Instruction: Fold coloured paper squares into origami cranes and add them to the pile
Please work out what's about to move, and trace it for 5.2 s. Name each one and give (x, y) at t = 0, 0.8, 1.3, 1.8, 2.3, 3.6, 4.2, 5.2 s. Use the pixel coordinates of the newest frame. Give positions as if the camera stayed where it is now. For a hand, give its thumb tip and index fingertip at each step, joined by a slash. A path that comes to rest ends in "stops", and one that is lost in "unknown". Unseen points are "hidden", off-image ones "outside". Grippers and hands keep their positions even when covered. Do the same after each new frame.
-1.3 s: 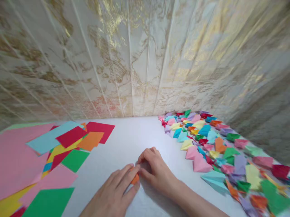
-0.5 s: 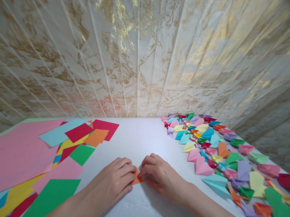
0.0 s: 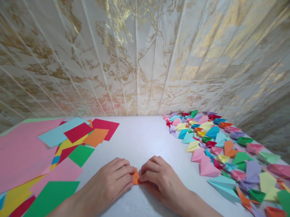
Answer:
small orange origami paper: (135, 177) (136, 175) (136, 174) (135, 174) (134, 174) (137, 165) (128, 154) (129, 159)
left hand: (134, 180)/(137, 185) (133, 172)/(136, 179) (132, 171)/(133, 180) (129, 172)/(132, 176) (131, 172)/(133, 177) (134, 163)/(134, 170) (126, 147)/(123, 156) (130, 160)/(132, 164)
right hand: (142, 182)/(138, 184) (145, 186)/(135, 190) (144, 186)/(134, 190) (141, 188)/(134, 191) (139, 189)/(134, 191) (141, 165)/(138, 167) (134, 155)/(134, 163) (132, 159)/(129, 153)

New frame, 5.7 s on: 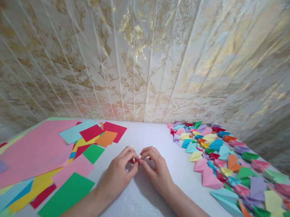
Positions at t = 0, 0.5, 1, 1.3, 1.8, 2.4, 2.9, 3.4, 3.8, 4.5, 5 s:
small orange origami paper: (138, 162) (141, 160) (139, 169) (139, 170) (138, 169) (142, 166) (142, 167) (141, 166) (140, 163) (146, 150) (147, 156)
left hand: (136, 161)/(138, 165) (137, 160)/(138, 165) (137, 164)/(141, 168) (135, 165)/(140, 169) (134, 170)/(140, 173) (139, 162)/(140, 166) (140, 160)/(140, 165) (139, 155)/(141, 162) (141, 161)/(141, 162) (147, 153)/(143, 144) (154, 162)/(156, 158)
right hand: (141, 160)/(141, 162) (144, 161)/(141, 162) (145, 165)/(144, 167) (146, 169)/(141, 169) (146, 168)/(144, 171) (149, 161)/(144, 164) (145, 160)/(143, 162) (143, 159)/(143, 160) (144, 160)/(143, 159) (151, 150)/(152, 155) (150, 156)/(145, 155)

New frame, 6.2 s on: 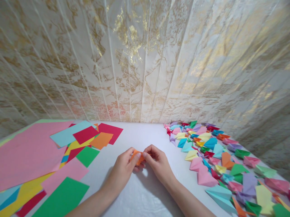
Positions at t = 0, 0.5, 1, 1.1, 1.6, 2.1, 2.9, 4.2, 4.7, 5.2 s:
small orange origami paper: (138, 157) (141, 155) (141, 157) (141, 156) (141, 153) (139, 164) (140, 164) (142, 162) (140, 162) (139, 162)
left hand: (144, 152)/(141, 159) (146, 150)/(146, 155) (144, 152)/(145, 156) (145, 153)/(147, 157) (137, 154)/(138, 157) (138, 171)/(140, 168) (135, 162)/(139, 167) (138, 157)/(140, 162) (138, 156)/(139, 161) (137, 153)/(139, 160)
right hand: (143, 153)/(145, 157) (146, 147)/(148, 154) (142, 152)/(144, 155) (143, 151)/(147, 157) (152, 142)/(152, 150) (146, 166)/(141, 167) (146, 160)/(143, 163) (144, 157)/(142, 159) (143, 155)/(142, 158) (138, 157)/(140, 158)

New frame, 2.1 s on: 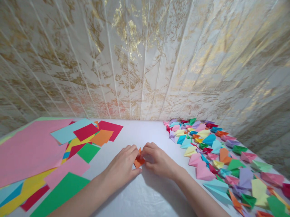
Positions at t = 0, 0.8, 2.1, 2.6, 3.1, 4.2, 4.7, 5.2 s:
small orange origami paper: (139, 160) (140, 160) (142, 158) (140, 158) (138, 158) (138, 160) (138, 159) (140, 150)
left hand: (138, 166)/(140, 163) (135, 158)/(139, 162) (138, 154)/(140, 158) (138, 152)/(139, 157) (137, 150)/(139, 156) (138, 151)/(139, 158) (138, 151)/(137, 157) (145, 154)/(146, 150)
right hand: (146, 161)/(141, 162) (146, 156)/(143, 159) (144, 153)/(142, 155) (143, 151)/(142, 154) (138, 153)/(140, 154) (140, 157)/(141, 155) (140, 154)/(140, 155) (144, 152)/(143, 152)

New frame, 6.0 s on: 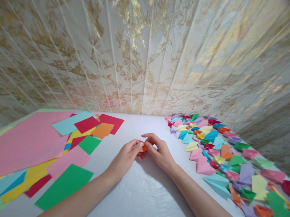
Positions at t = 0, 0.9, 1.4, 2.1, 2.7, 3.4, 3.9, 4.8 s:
left hand: (145, 142)/(146, 149) (144, 141)/(143, 146) (147, 141)/(145, 146) (149, 144)/(146, 150) (147, 147)/(147, 153) (143, 141)/(141, 142) (144, 141)/(143, 144) (143, 143)/(143, 145)
right hand: (146, 143)/(141, 138) (149, 139)/(146, 137) (146, 140)/(145, 140) (147, 138)/(151, 147) (147, 138)/(150, 147) (145, 145)/(141, 141) (146, 142)/(143, 141) (146, 142)/(145, 145)

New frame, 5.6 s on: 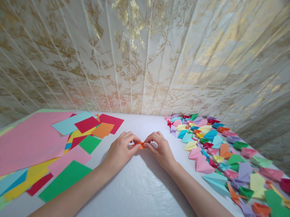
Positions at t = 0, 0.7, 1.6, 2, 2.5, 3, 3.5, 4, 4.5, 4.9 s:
left hand: (139, 143)/(140, 146) (141, 143)/(140, 148) (141, 142)/(141, 139) (144, 143)/(142, 145) (145, 143)/(141, 148) (145, 145)/(144, 151) (144, 144)/(141, 150) (142, 143)/(140, 147) stops

